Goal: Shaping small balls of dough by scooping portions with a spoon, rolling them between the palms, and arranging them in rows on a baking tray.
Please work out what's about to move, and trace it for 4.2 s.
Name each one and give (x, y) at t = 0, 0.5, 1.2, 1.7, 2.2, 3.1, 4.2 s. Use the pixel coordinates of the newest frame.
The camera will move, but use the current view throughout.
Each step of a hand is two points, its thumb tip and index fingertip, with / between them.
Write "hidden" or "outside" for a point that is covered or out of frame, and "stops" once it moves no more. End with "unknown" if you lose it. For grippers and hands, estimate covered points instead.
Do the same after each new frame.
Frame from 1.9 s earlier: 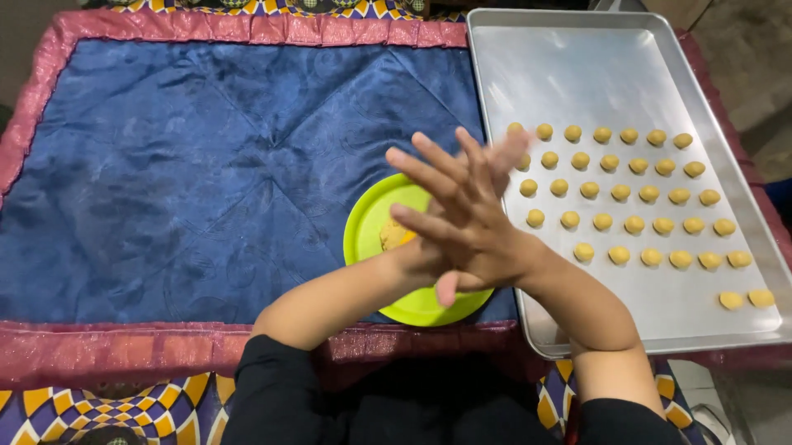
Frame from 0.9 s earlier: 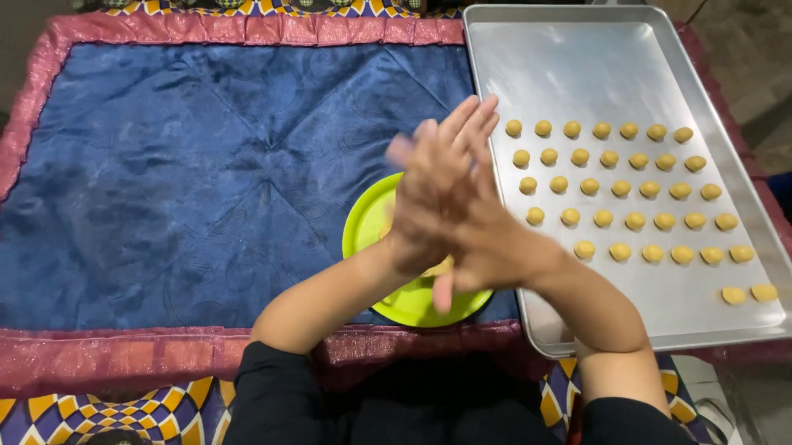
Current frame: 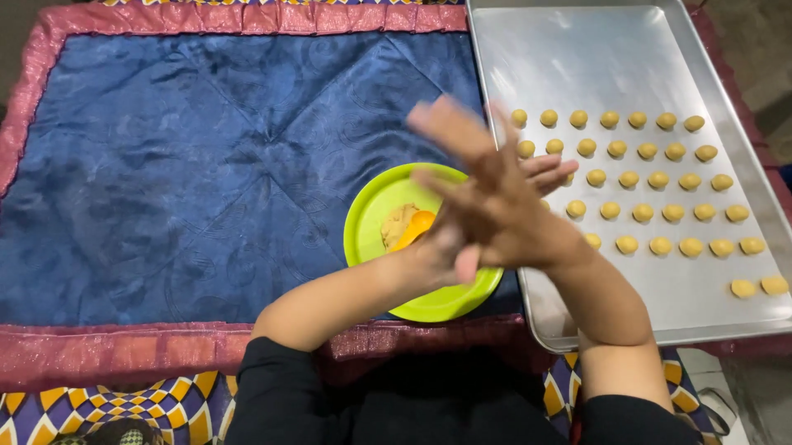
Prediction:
left hand: (488, 167)/(522, 139) (472, 186)/(529, 123) (483, 171)/(511, 134) (446, 160)/(496, 128) (476, 190)/(515, 127) (434, 181)/(491, 150) (498, 214)/(528, 147)
right hand: (455, 239)/(423, 136) (448, 243)/(420, 142) (451, 253)/(420, 143) (431, 300)/(373, 203) (449, 297)/(380, 202) (448, 262)/(414, 151) (448, 252)/(411, 151)

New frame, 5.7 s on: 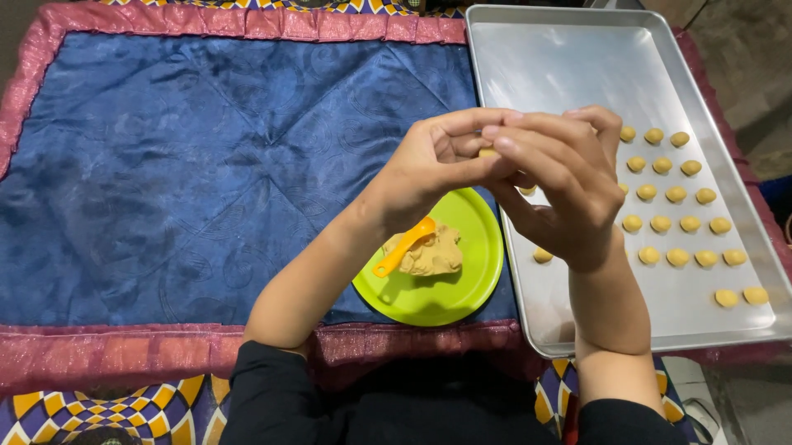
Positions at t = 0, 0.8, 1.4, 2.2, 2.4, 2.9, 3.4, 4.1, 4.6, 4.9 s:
small yellow dough ball: (489, 155) (496, 167) hidden hidden (479, 165) (483, 164) (494, 177) (499, 175) stops
left hand: (497, 168)/(523, 123) (505, 186)/(528, 134) (492, 190)/(524, 135) (491, 178)/(513, 139) (489, 180)/(517, 134) (489, 180)/(516, 134) (490, 173)/(519, 130) (487, 167)/(511, 130) (491, 168)/(516, 132) (489, 158)/(519, 130)
right hand: (477, 158)/(495, 146) (471, 168)/(495, 155) (471, 169)/(483, 163) (468, 170)/(486, 160) (471, 164)/(482, 158) (470, 166)/(483, 157) (470, 164)/(487, 157) (469, 160)/(486, 153) stops

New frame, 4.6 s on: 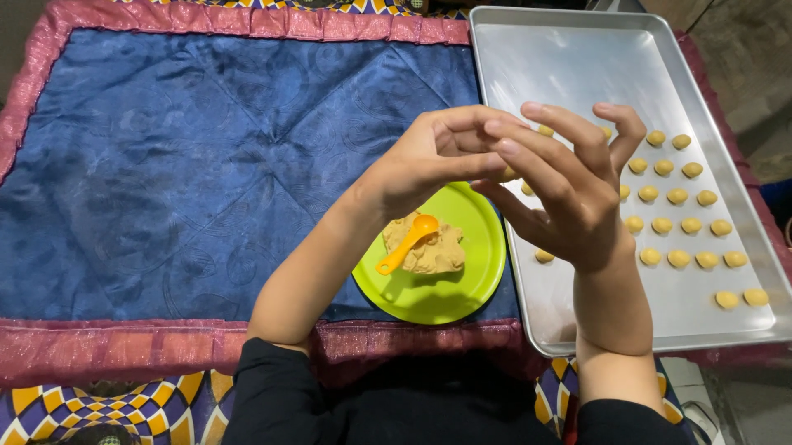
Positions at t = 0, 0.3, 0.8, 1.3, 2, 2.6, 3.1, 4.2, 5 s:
small yellow dough ball: (506, 172) (503, 169) (506, 172) (507, 174) (511, 168) (628, 150) (748, 249) (688, 291) (688, 291)
left hand: (497, 166)/(523, 131) (496, 156)/(526, 129) (497, 167)/(527, 128) (500, 163)/(527, 138) (499, 166)/(523, 126) (516, 158)/(544, 138) (543, 218)/(572, 203) (553, 240)/(568, 230) (556, 242)/(579, 231)
right hand: (472, 160)/(498, 149) (475, 159)/(498, 149) (475, 160)/(495, 149) (470, 162)/(494, 149) (479, 147)/(508, 144) (616, 157)/(639, 115) (750, 259)/(765, 234) (761, 299)/(750, 274) (733, 293)/(706, 263)

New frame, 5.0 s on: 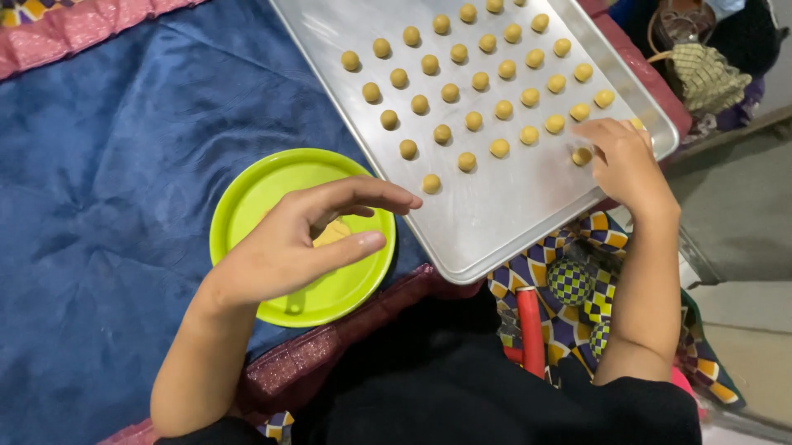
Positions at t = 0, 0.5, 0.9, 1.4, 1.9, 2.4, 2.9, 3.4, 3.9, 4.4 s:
orange plastic spoon: (259, 275) (259, 275) (258, 247) (256, 246) (236, 240) (211, 226) (215, 226) stops
small piece of yellow dough: hidden hidden hidden (303, 224) (303, 186) (255, 190) (278, 223) (284, 230) (291, 225) (275, 199)
left hand: (376, 240)/(405, 205) (257, 265)/(246, 234) (258, 267)/(245, 257) (253, 271)/(238, 263) (230, 259)/(241, 252) (213, 239)/(226, 233) (216, 241)/(230, 236) stops
right hand: (602, 156)/(572, 135) (485, 148)/(467, 114) (329, 263)/(302, 228) (312, 241)/(301, 233) (302, 190)/(277, 181) (276, 197)/(241, 184) (286, 223)/(257, 226) (295, 235)/(268, 235) (303, 230)/(274, 222) (280, 214)/(252, 192)

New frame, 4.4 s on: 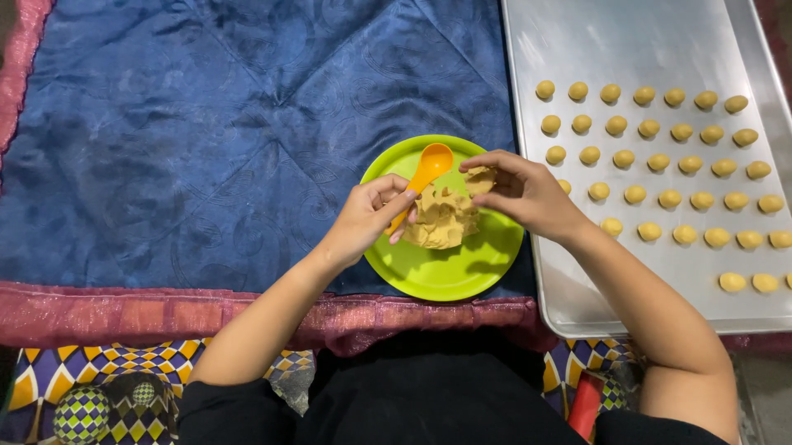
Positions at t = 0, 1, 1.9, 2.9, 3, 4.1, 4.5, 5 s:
orange plastic spoon: (422, 180) (444, 201) (436, 196) (443, 221) stops
small piece of yellow dough: (480, 180) (470, 196) (475, 184) (471, 202) (472, 200) (478, 206) stops
left hand: (413, 193)/(422, 196) (431, 214)/(435, 208) (424, 210)/(430, 207) (435, 231)/(444, 223) stops
right hand: (476, 194)/(465, 166) (468, 199)/(458, 182) (478, 202)/(473, 166) (462, 201)/(465, 189) (462, 207)/(463, 188) (473, 207)/(457, 201) (469, 221)/(456, 185) (466, 213)/(456, 197)

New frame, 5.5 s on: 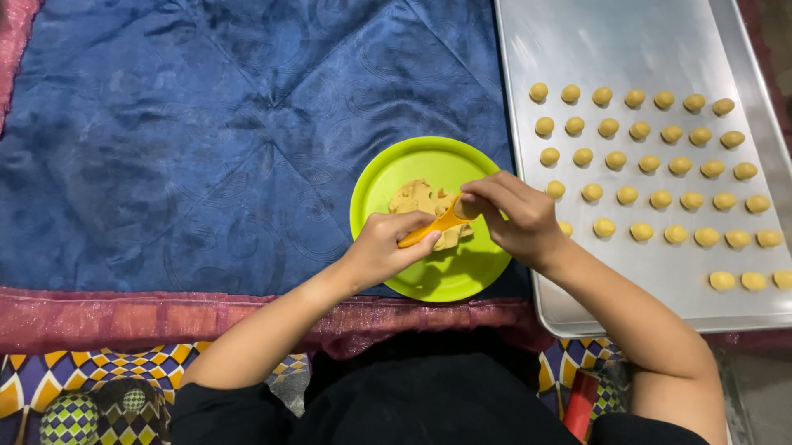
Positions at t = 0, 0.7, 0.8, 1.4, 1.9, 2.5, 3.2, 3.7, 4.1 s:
orange plastic spoon: (442, 222) (436, 215) (437, 219) (440, 224) (425, 191) (435, 232) hidden hidden hidden
small piece of yellow dough: (467, 206) (463, 194) (466, 197) (468, 204) (492, 168) (508, 144) hidden hidden hidden
left hand: (431, 234)/(439, 224) (427, 226)/(432, 217) (428, 231)/(434, 222) (431, 233)/(439, 223) (423, 209)/(418, 190) (413, 91)/outside (506, 104)/(512, 74) (453, 104)/(532, 75) (463, 159)/(523, 100)
right hand: (466, 191)/(460, 185) (458, 210)/(456, 166) (455, 208)/(452, 177) (455, 202)/(454, 188) (482, 172)/(482, 147) (492, 178)/(494, 116) (488, 165)/(555, 99) (455, 310)/(389, 214) (479, 323)/(406, 225)

